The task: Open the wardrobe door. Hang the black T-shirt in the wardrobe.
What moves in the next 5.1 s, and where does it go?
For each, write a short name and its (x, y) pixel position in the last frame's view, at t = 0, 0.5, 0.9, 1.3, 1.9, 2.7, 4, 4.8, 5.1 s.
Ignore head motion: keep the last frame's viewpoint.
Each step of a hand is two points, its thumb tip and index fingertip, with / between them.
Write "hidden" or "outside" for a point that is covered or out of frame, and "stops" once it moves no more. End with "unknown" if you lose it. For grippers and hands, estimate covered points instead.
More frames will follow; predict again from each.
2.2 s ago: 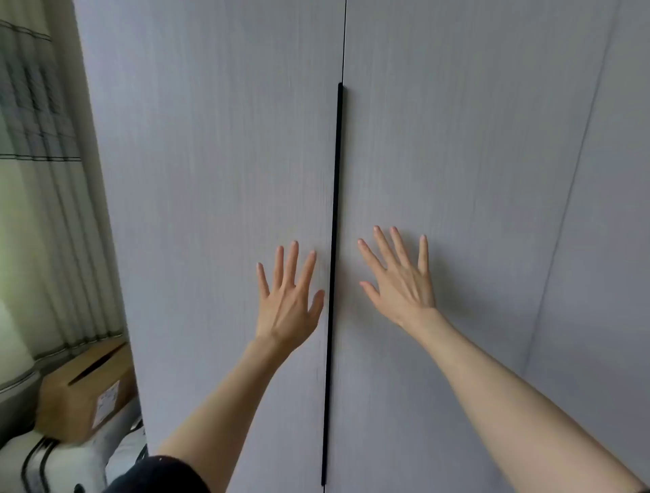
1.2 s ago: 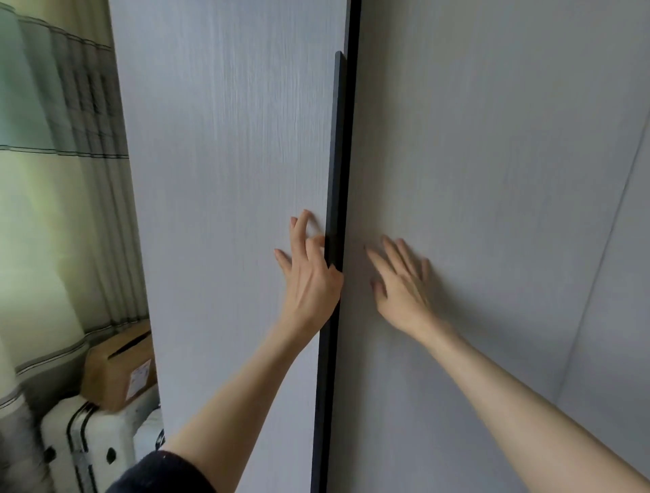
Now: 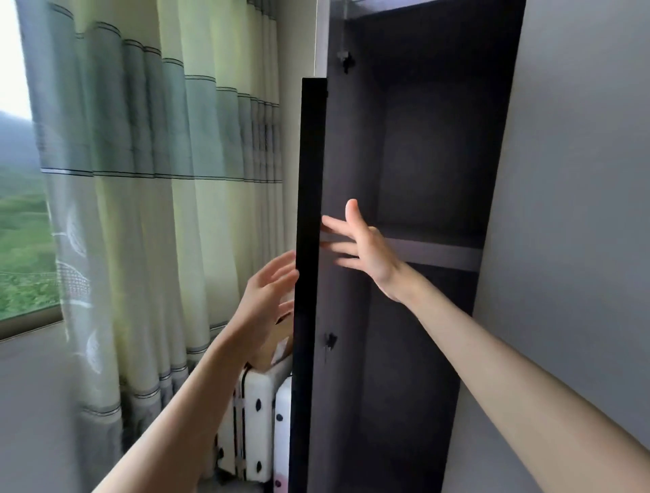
wardrobe door with black handle: (327, 244) (268, 240) (259, 247) (259, 247) (259, 247) hidden hidden hidden hidden
plain wardrobe door without handle: (574, 244) (574, 244) (574, 244) (574, 244) (568, 250) (622, 286) outside hidden hidden
left hand: (299, 269)/(302, 250) (164, 253)/(195, 251) (275, 290)/(286, 267) (430, 293)/(435, 274) (473, 253)/(486, 240) (545, 280)/(584, 294) outside unknown
right hand: (346, 203)/(319, 217) (229, 218)/(219, 229) (324, 293)/(325, 273) (483, 293)/(481, 266) (508, 297)/(516, 263) (600, 340)/(603, 312) outside unknown

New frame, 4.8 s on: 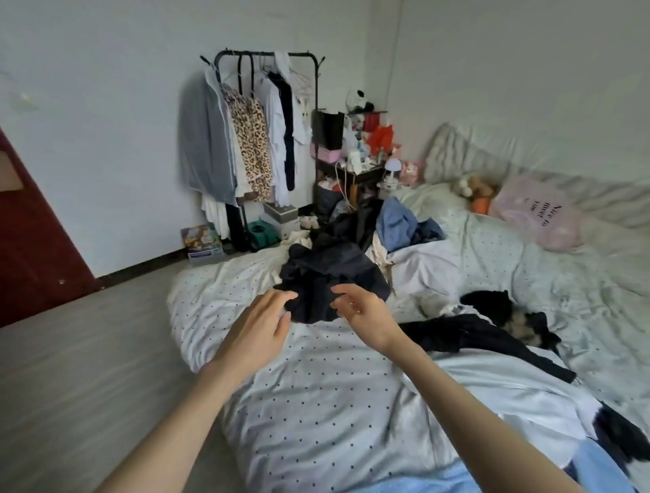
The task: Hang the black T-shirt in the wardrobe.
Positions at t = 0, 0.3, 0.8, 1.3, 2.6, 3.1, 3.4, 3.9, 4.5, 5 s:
black T-shirt: (477, 337) (477, 337) (477, 337) (486, 338) (127, 457) outside outside outside outside outside
left hand: (289, 306)/(297, 286) (417, 340)/(422, 326) (454, 346)/(455, 325) (430, 338)/(429, 342) (42, 280)/(53, 275) outside outside outside outside outside
right hand: (337, 300)/(330, 290) (465, 335)/(455, 327) (481, 354)/(485, 330) (484, 362)/(490, 351) (142, 323)/(147, 313) outside/(44, 373) outside outside outside outside

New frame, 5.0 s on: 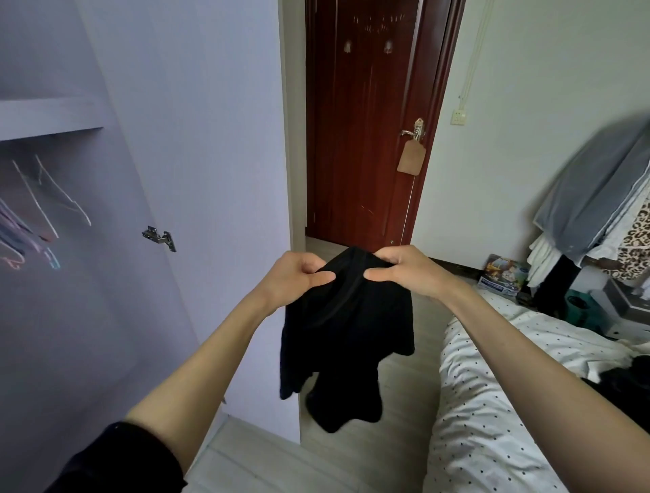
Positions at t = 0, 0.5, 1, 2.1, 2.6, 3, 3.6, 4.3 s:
black T-shirt: (347, 330) (299, 362) (290, 352) (83, 332) outside (9, 304) outside outside
white wire hanger: (63, 195) (63, 195) (63, 195) (63, 195) (54, 180) (51, 195) outside outside
white wire hanger: (36, 200) (36, 200) (36, 200) (36, 200) (36, 200) (36, 200) outside outside
bunch of coloured hangers: (20, 234) (20, 234) (20, 234) (20, 234) (20, 234) (20, 234) outside outside
left hand: (333, 274)/(330, 283) (314, 283)/(315, 285) (256, 315)/(253, 315) outside outside outside outside outside
right hand: (363, 275)/(361, 273) (324, 294)/(318, 286) (307, 256)/(300, 256) (133, 240)/(123, 249) (77, 207)/(90, 200) (68, 212)/(61, 215) outside (12, 235)/outside

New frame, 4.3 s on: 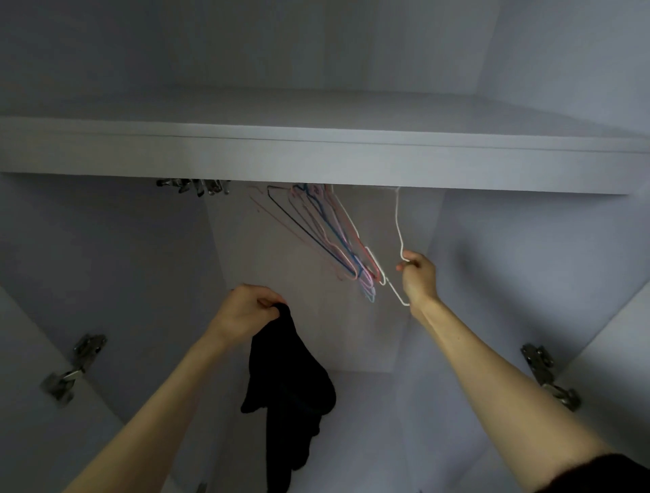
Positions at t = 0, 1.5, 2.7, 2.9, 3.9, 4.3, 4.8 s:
black T-shirt: (287, 386) (317, 420) (337, 390) (347, 391) (355, 386) (357, 375) (409, 422)
white wire hanger: (400, 259) (417, 358) (389, 355) (385, 337) (370, 291) (389, 296) (408, 317)
left hand: (271, 311)/(285, 303) (299, 341)/(304, 335) (288, 319)/(291, 317) (300, 334)/(305, 336) (286, 316)/(291, 313) (310, 319)/(317, 321) (373, 320)/(378, 320)
right hand: (403, 270)/(399, 254) (466, 350)/(459, 366) (406, 325)/(422, 355) (383, 305)/(399, 339) (442, 303)/(438, 305) (392, 295)/(393, 308) (405, 315)/(409, 324)

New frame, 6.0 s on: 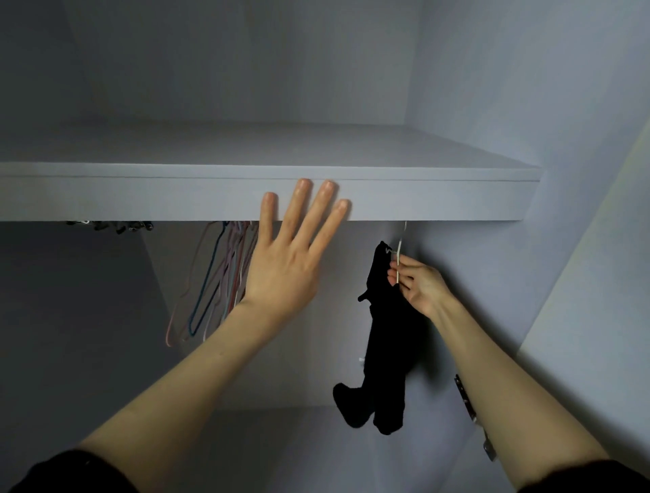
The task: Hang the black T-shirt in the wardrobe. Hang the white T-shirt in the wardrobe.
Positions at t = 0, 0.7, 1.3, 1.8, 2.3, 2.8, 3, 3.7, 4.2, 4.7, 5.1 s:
black T-shirt: (388, 341) (402, 305) (402, 313) (398, 320) stops
white wire hanger: (399, 262) (412, 229) (408, 224) (407, 230) stops
left hand: (292, 249)/(337, 192) (298, 248)/(335, 192) (299, 250)/(335, 191) (347, 306)/(365, 261) outside unknown
right hand: (395, 269)/(389, 257) (408, 232)/(403, 216) (413, 235)/(405, 227) (406, 287)/(401, 275) outside unknown

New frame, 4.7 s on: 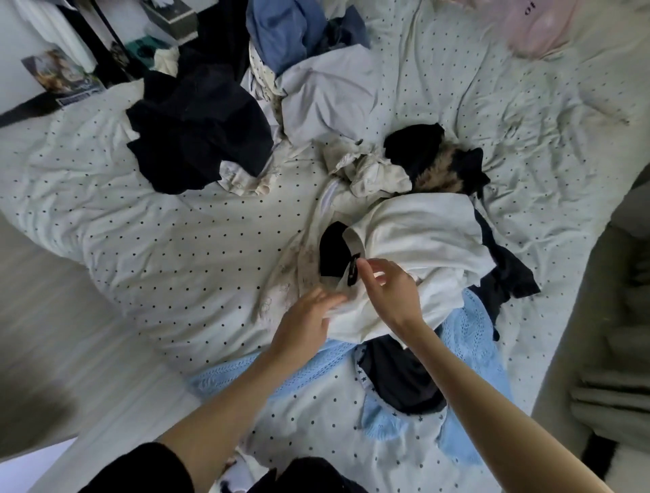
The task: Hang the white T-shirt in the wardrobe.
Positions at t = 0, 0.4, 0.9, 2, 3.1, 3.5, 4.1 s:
white printed T-shirt: (416, 264) (414, 256) (413, 279) outside hidden hidden hidden
left hand: (320, 314)/(344, 289) (348, 325)/(360, 314) (393, 271)/(399, 276) unknown
right hand: (359, 261)/(362, 270) (375, 282)/(373, 293) (424, 310)/(425, 302) unknown

